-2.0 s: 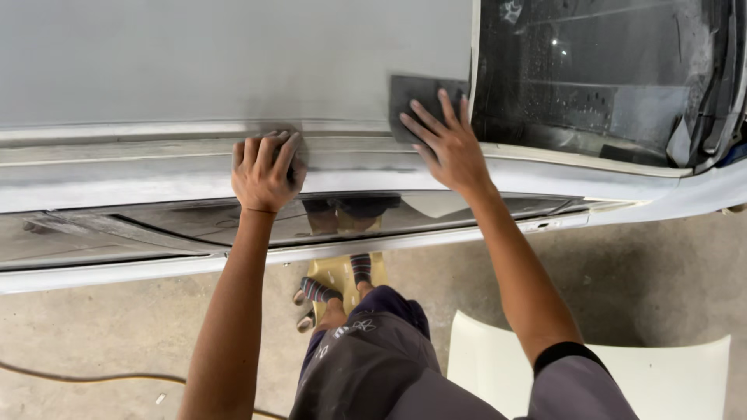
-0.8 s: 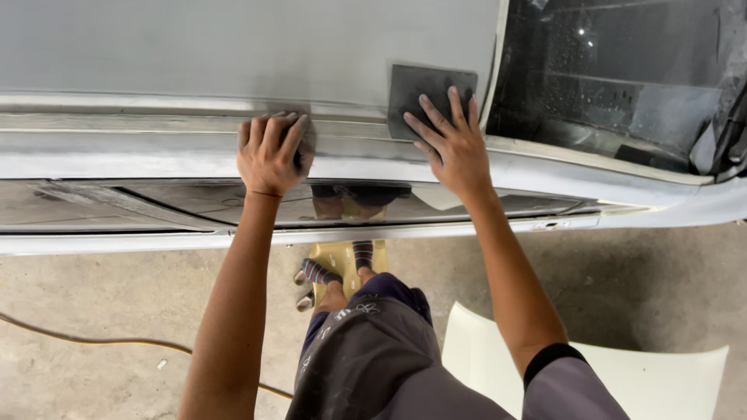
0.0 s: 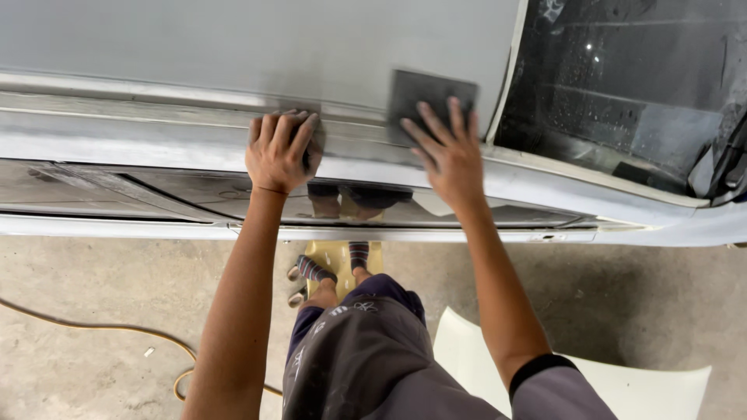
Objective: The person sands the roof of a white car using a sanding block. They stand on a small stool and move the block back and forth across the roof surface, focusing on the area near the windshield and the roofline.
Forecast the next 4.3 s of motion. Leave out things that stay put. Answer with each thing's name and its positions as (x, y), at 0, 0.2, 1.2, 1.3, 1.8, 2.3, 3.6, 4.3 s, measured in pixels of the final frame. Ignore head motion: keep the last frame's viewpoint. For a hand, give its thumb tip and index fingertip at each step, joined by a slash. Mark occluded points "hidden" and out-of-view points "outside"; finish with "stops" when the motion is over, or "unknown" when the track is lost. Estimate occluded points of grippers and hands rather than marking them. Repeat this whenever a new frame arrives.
dark gray rectangular sanding pad: (432, 110) (395, 104) (418, 111) (424, 118) (432, 101) (419, 101) (433, 99) (399, 101)
right hand: (398, 148)/(390, 120) (383, 148)/(377, 119) (410, 151)/(405, 119) (412, 153)/(410, 122) (428, 141)/(430, 116) (428, 142)/(428, 115) (425, 135)/(422, 108) (417, 141)/(416, 115)

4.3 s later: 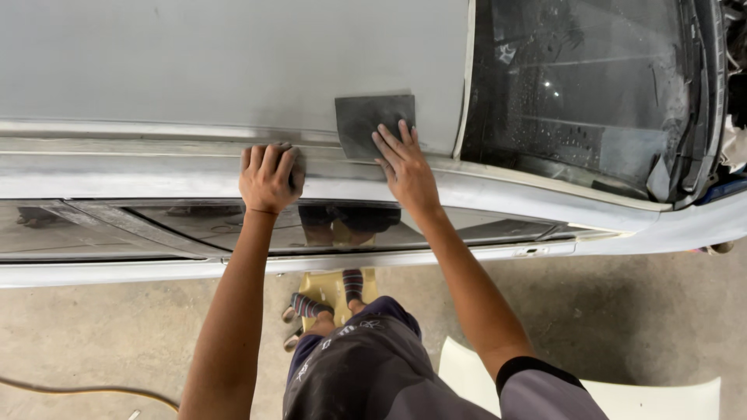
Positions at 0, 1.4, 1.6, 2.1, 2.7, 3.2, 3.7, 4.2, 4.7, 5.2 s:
dark gray rectangular sanding pad: (375, 127) (422, 113) (379, 108) (390, 110) (424, 107) (371, 118) (366, 119) (391, 124) (412, 124) (385, 129)
left hand: (292, 161)/(293, 151) (297, 161)/(298, 150) (298, 162)/(298, 152) (299, 164)/(297, 153) (297, 161)/(298, 151) (296, 164)/(298, 154) (357, 156)/(383, 123) (378, 160)/(418, 153) (389, 158)/(436, 153) (380, 168)/(417, 161)
right hand: (394, 161)/(392, 138) (408, 142)/(407, 119) (399, 142)/(396, 118) (400, 135)/(397, 110) (407, 139)/(407, 114) (384, 153)/(384, 126) (384, 156)/(383, 126) (479, 144)/(478, 122) (486, 157)/(485, 131) (480, 162)/(478, 135)

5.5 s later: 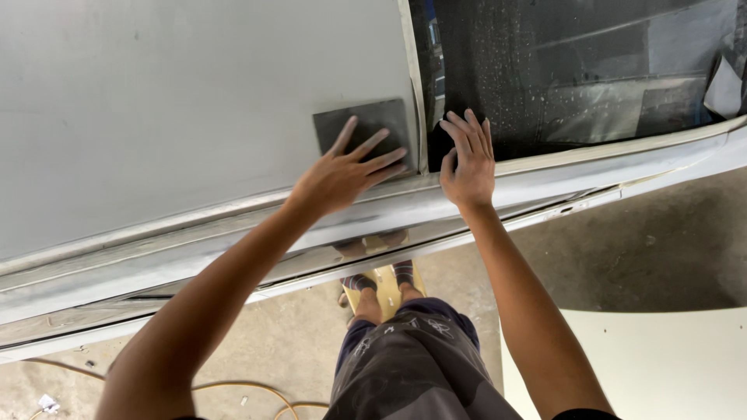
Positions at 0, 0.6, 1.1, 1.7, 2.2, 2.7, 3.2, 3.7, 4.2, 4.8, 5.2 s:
dark gray rectangular sanding pad: (363, 141) (331, 150) (368, 142) (341, 147) (370, 138) (348, 141) (328, 148) (337, 144) (367, 137) (323, 151) (318, 152)
left hand: (350, 179)/(394, 168) (345, 189)/(389, 174) (365, 184)/(404, 170) (363, 184)/(398, 168) (361, 192)/(402, 174) (351, 191)/(388, 174) (352, 186)/(388, 170) (350, 181)/(388, 167) (363, 181)/(403, 160) (346, 185)/(386, 168) (345, 184)/(384, 168)

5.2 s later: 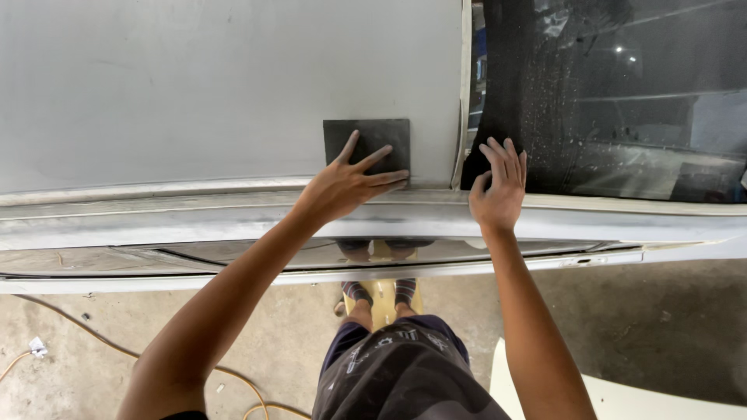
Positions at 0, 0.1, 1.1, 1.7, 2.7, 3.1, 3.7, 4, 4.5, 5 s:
dark gray rectangular sanding pad: (366, 154) (379, 151) (407, 134) (363, 135) (407, 135) (413, 137) (394, 135) (415, 130) (396, 132) (361, 132)
left hand: (384, 188)/(424, 181) (389, 187)/(426, 181) (402, 172)/(434, 164) (373, 161)/(419, 165) (393, 165)/(437, 163) (403, 172)/(440, 167) (399, 172)/(438, 167) (405, 165)/(446, 159) (393, 166)/(437, 159) (361, 165)/(411, 162)
right hand: (491, 174)/(484, 147) (491, 174)/(484, 147) (480, 153)/(482, 124) (480, 154)/(476, 128) (482, 161)/(470, 142) stops

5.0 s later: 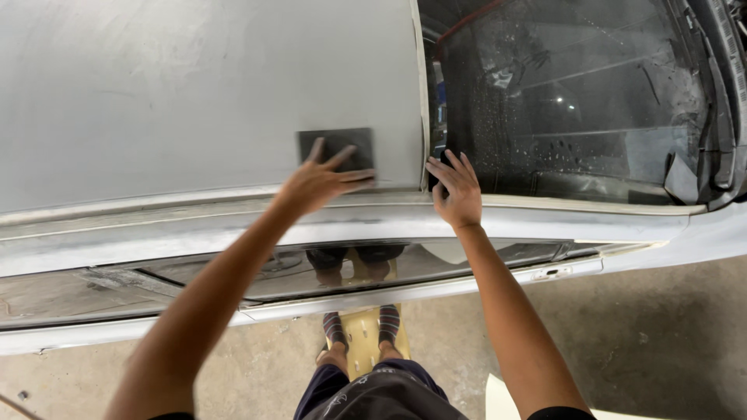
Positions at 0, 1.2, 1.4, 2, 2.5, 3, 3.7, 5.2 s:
dark gray rectangular sanding pad: (336, 160) (226, 164) (321, 164) (305, 164) (333, 168) (367, 183) (371, 155) (364, 160)
left hand: (337, 190)/(381, 184) (231, 198)/(272, 184) (319, 184)/(351, 187) (302, 194)/(340, 188) (340, 203)/(377, 197) (355, 202)/(376, 187) (354, 197)/(390, 172) (369, 196)/(405, 188)
right hand: (442, 179)/(429, 165) (409, 193)/(395, 170) (410, 194)/(397, 170) (404, 192)/(391, 171) (405, 198)/(396, 176) (413, 200)/(398, 177) (449, 169)/(445, 142) (442, 179)/(437, 157)

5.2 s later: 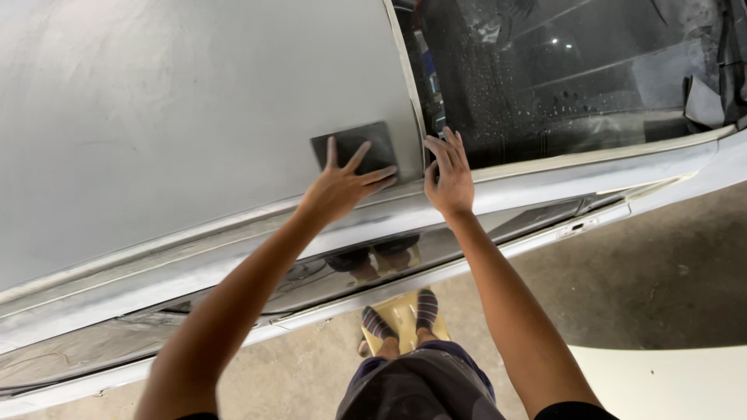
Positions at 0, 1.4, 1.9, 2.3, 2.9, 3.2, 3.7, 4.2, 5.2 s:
dark gray rectangular sanding pad: (355, 157) (349, 154) (362, 153) (368, 151) (315, 167) (222, 185) (311, 166) (317, 168) (270, 182)
left hand: (368, 193)/(402, 178) (365, 189)/(401, 170) (371, 185)/(405, 173) (376, 191)/(407, 177) (297, 193)/(346, 187) (230, 206)/(274, 180) (308, 192)/(318, 167) (200, 234)/(186, 203) (213, 231)/(189, 206)
right hand: (438, 160)/(429, 139) (440, 161)/(428, 138) (441, 161)/(430, 138) (441, 162)/(431, 140) (438, 160)/(425, 141) (435, 156)/(421, 141) (331, 196)/(307, 171) (330, 199)/(302, 186) (294, 214)/(269, 198)

